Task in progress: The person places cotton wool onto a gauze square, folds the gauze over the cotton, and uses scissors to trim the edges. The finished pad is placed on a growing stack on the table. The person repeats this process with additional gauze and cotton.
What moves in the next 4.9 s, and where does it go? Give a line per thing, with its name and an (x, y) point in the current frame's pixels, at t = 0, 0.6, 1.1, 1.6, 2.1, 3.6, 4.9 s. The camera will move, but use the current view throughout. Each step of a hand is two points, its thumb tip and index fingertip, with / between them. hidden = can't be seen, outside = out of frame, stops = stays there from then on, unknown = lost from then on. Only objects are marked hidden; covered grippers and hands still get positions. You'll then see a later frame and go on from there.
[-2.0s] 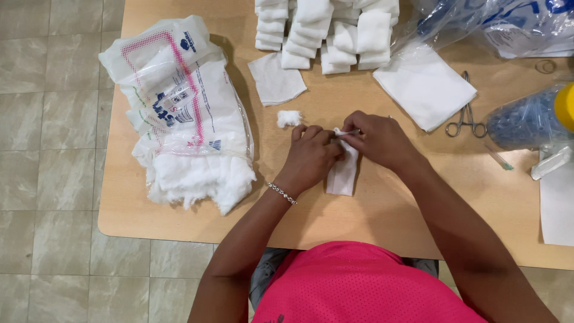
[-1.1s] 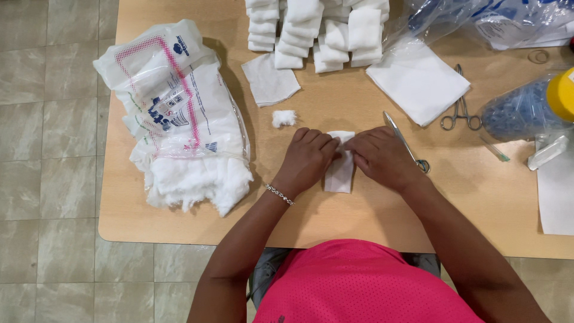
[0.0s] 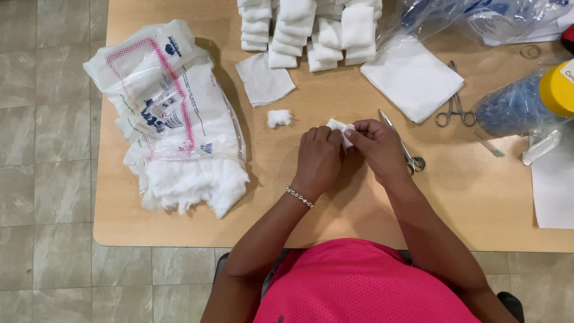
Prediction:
left hand: (341, 145)/(336, 137) (330, 133)/(331, 132) (335, 138)/(331, 132) (329, 141)/(329, 131) (330, 135)/(328, 131) (339, 124)/(336, 128) (334, 136)/(332, 131)
right hand: (345, 132)/(349, 127) (349, 129)/(350, 125) (348, 131)/(350, 124) (339, 140)/(349, 129) (335, 141)/(337, 134) (342, 146)/(337, 134) (338, 141)/(338, 133)

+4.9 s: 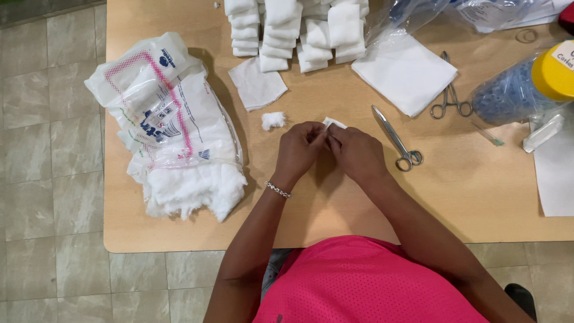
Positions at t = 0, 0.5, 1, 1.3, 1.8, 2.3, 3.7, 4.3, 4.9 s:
folded white gauze pad: (333, 127) (329, 127) (329, 131) (330, 134) (329, 136) (329, 136) (317, 128) stops
steel scissors: (397, 140) (397, 140) (397, 140) (397, 140) (397, 140) (397, 140) (309, 135) (318, 130) (320, 135)
left hand: (326, 135)/(324, 130) (323, 141)/(321, 132) (322, 147)/(322, 132) (316, 140)/(307, 130) (318, 144)/(318, 140) (324, 148)/(324, 142) (310, 124)/(307, 110) stops
right hand: (331, 139)/(331, 132) (329, 139)/(335, 132) (336, 142)/(337, 132) (343, 122)/(343, 111) (338, 130)/(339, 127) (333, 136)/(340, 130) (343, 146)/(339, 135) (346, 138)/(343, 127) (343, 145)/(341, 130)

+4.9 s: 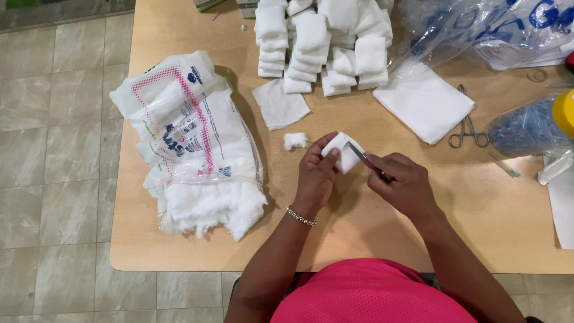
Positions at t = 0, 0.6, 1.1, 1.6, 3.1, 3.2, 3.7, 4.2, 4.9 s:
folded white gauze pad: (343, 152) (343, 152) (344, 152) (341, 150) (343, 156) (341, 154) (347, 160) (355, 162) (341, 54)
steel scissors: (371, 165) (370, 166) (370, 165) (358, 170) (425, 145) (426, 144) (477, 130) stops
left hand: (337, 148)/(334, 134) (336, 151)/(333, 137) (340, 150)/(337, 135) (332, 147)/(331, 135) (338, 153)/(334, 139) (338, 153)/(333, 138) (355, 169)/(341, 139) (345, 168)/(351, 163) (332, 148)/(330, 137)
right hand: (369, 170)/(368, 156) (369, 172)/(371, 155) (372, 168)/(368, 156) (365, 177)/(366, 165) (432, 151)/(430, 137) (432, 150)/(434, 135) (359, 164)/(362, 150) (366, 172)/(363, 152) (360, 74)/(353, 59)

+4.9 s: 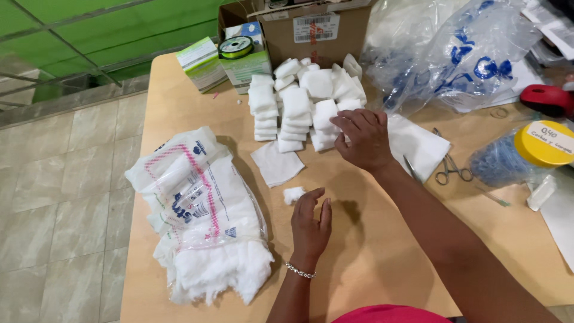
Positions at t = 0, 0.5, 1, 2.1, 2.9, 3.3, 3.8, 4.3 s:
steel scissors: (411, 169) (447, 166) (512, 176) (476, 212) stops
left hand: (327, 200)/(324, 190) (347, 207)/(347, 199) (429, 188)/(424, 184) (405, 185)/(401, 182) (412, 176)/(411, 180) (417, 178)/(417, 179) stops
right hand: (342, 133)/(334, 122) (413, 174)/(416, 157) (452, 193)/(454, 176) (415, 190)/(414, 182) (428, 174)/(428, 168) (424, 179)/(422, 174) (422, 180)/(424, 179) (417, 189)/(424, 167)

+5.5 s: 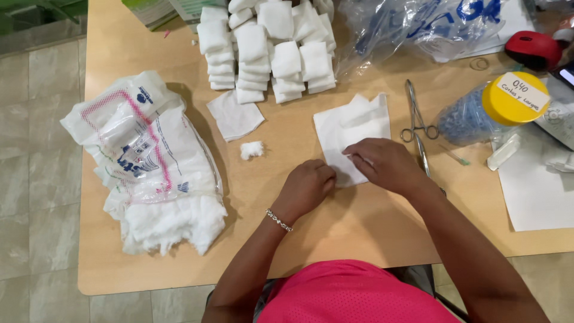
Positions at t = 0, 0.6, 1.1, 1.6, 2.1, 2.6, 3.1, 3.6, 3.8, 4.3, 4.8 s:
stack of white gauze squares: (355, 135) (358, 132) (356, 133) (354, 140) (355, 136) (355, 135) (394, 92) (391, 98) stops
white gauze square: hidden hidden hidden hidden hidden hidden (351, 146) (350, 145) (347, 142) (346, 143) (343, 130)
left hand: (333, 183)/(333, 178) (335, 186)/(331, 180) (342, 176)/(343, 177) (336, 183)/(331, 180) (348, 175)/(347, 176) (344, 176)/(343, 174) (336, 191)/(337, 187) (331, 187)/(325, 184) (331, 183)/(326, 182) (327, 179)/(318, 167) (355, 178)/(346, 156)
right hand: (353, 157)/(348, 150) (343, 175)/(345, 172) (358, 166)/(357, 167) (374, 152)/(371, 151) (352, 167)/(354, 167) (350, 176)/(354, 163) (426, 77)/(430, 68) (360, 173)/(354, 157) (339, 181)/(340, 176) (345, 169)/(345, 167) (366, 128)/(366, 125)

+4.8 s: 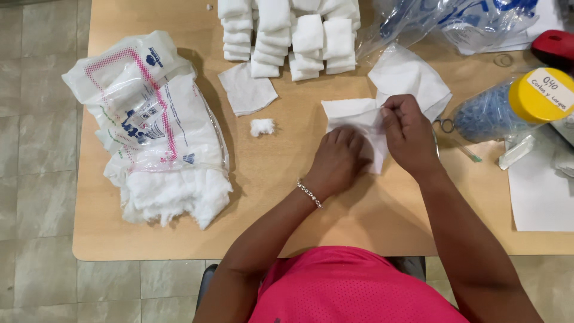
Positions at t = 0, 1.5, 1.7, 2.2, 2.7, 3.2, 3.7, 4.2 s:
white gauze square: (356, 115) (356, 102) stops
thin white gauze square: (370, 154) (306, 182) (308, 179) (307, 179) (306, 181) (306, 181) (282, 192) (286, 180)
left hand: (367, 164)/(360, 140) (308, 193)/(302, 165) (311, 186)/(308, 160) (290, 141)/(291, 136) (288, 150)/(288, 149) (304, 164)/(308, 153) (257, 186)/(257, 171) (205, 220)/(200, 214)
right hand: (387, 111)/(387, 108) (321, 223)/(318, 213) (320, 223)/(317, 213) (326, 140)/(327, 134) (329, 152)/(331, 144) (323, 156)/(324, 145) (306, 158)/(296, 154) (199, 198)/(198, 190)

